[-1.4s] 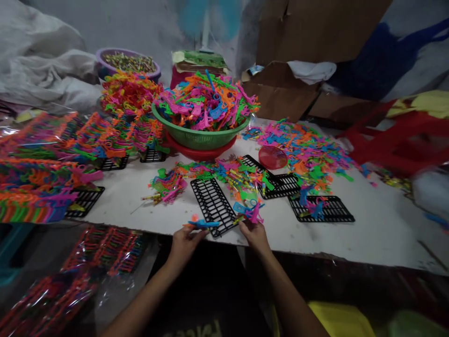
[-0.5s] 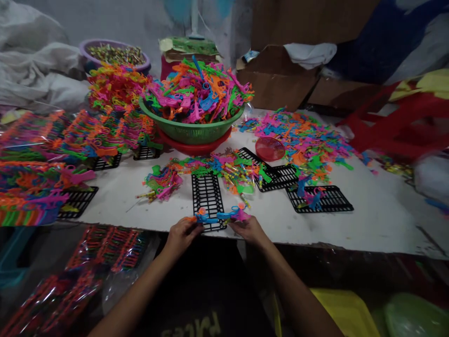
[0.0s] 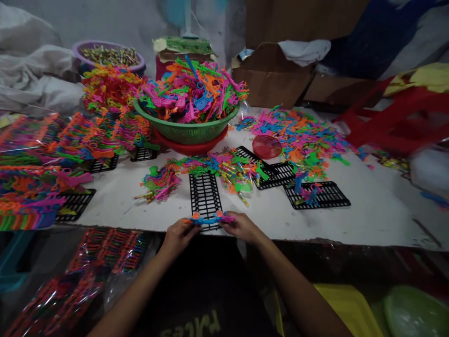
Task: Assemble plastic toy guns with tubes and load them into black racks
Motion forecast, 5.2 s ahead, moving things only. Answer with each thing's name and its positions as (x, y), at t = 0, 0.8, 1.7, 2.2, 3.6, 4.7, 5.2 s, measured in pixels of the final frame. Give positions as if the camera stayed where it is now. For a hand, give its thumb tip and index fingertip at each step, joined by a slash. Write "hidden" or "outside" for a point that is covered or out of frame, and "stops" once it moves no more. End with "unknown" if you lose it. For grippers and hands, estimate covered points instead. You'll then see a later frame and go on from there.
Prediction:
green and pink toy gun: (152, 178) (152, 178) (152, 178) (152, 178) (152, 178) (152, 178) (139, 186)
green and orange toy gun: hidden hidden hidden hidden hidden (244, 183) (259, 176)
left hand: (199, 227)/(199, 226) (199, 229)/(200, 227) (200, 231)/(200, 226) (199, 235)/(200, 227) (198, 229)/(196, 226) (164, 198)/(150, 191) (132, 197)/(131, 193)
right hand: (223, 224)/(220, 223) (222, 225)/(221, 224) (219, 226)/(219, 224) (216, 228)/(220, 226) (220, 225)/(219, 220) (242, 194)/(243, 192) (257, 193)/(259, 194)

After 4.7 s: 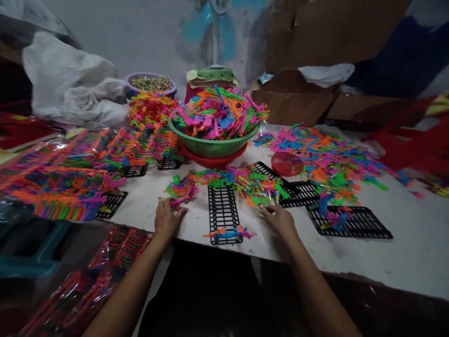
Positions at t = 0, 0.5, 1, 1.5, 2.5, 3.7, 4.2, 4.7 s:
green and pink toy gun: (174, 188) (164, 193) (191, 206) (196, 209) (209, 217) (220, 230) (226, 228) (221, 225)
green and orange toy gun: (262, 198) (279, 193) (247, 216) (237, 218) (243, 218) (242, 227) stops
left hand: (185, 206)/(173, 197) (160, 202)/(158, 198) (188, 210)/(186, 209) (194, 212)/(194, 203) (207, 219)/(207, 217) (219, 234)/(224, 235) (210, 240)/(220, 236) (212, 238)/(215, 236)
right hand: (260, 209)/(261, 208) (277, 209)/(279, 211) (241, 225)/(237, 221) (235, 224)/(235, 227) (240, 223)/(235, 222) (243, 230)/(237, 229) unknown

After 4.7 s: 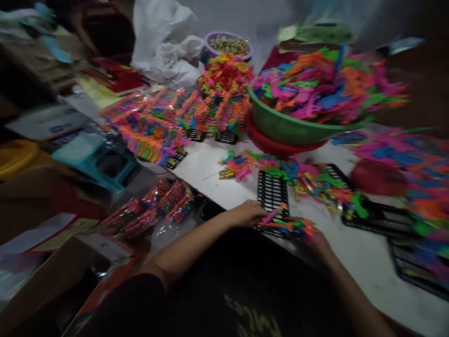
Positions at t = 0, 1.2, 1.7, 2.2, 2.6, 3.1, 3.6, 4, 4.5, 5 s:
black plastic rack: (273, 200) (273, 200) (273, 200) (273, 200) (273, 200) (273, 200) (273, 200) (277, 204) (262, 196) (259, 195)
blue and orange toy gun: (276, 227) (276, 227) (276, 227) (276, 227) (276, 227) (276, 227) (276, 227) (276, 225) (238, 201) (231, 191)
blue and pink toy gun: (303, 233) (303, 233) (303, 233) (303, 233) (303, 233) (303, 233) (303, 233) (303, 234) (244, 212) (231, 198)
green and pink toy gun: (274, 214) (278, 196) (277, 193) (277, 187) (268, 204) (274, 211) (277, 219) (280, 218) (240, 192) (236, 187)
green and orange toy gun: (301, 225) (294, 235) (292, 232) (296, 234) (293, 232) (294, 232) (292, 234) (293, 235) (243, 205) (236, 194)
left hand: (264, 222)/(267, 222) (283, 207)/(270, 208) (278, 205)/(266, 204) (276, 197)/(270, 199) (271, 211)/(268, 212) (270, 218)/(275, 215) (272, 222)/(279, 219) (271, 224)/(280, 215) (237, 215)/(231, 193) (235, 201)/(233, 188)
right hand: (294, 229)/(287, 222) (306, 228)/(291, 223) (312, 230)/(293, 222) (305, 228)/(296, 218) (306, 227)/(296, 219) (307, 227)/(296, 220) (310, 229)/(292, 223) (303, 230)/(290, 223) (258, 222)/(254, 208) (321, 216)/(315, 207)

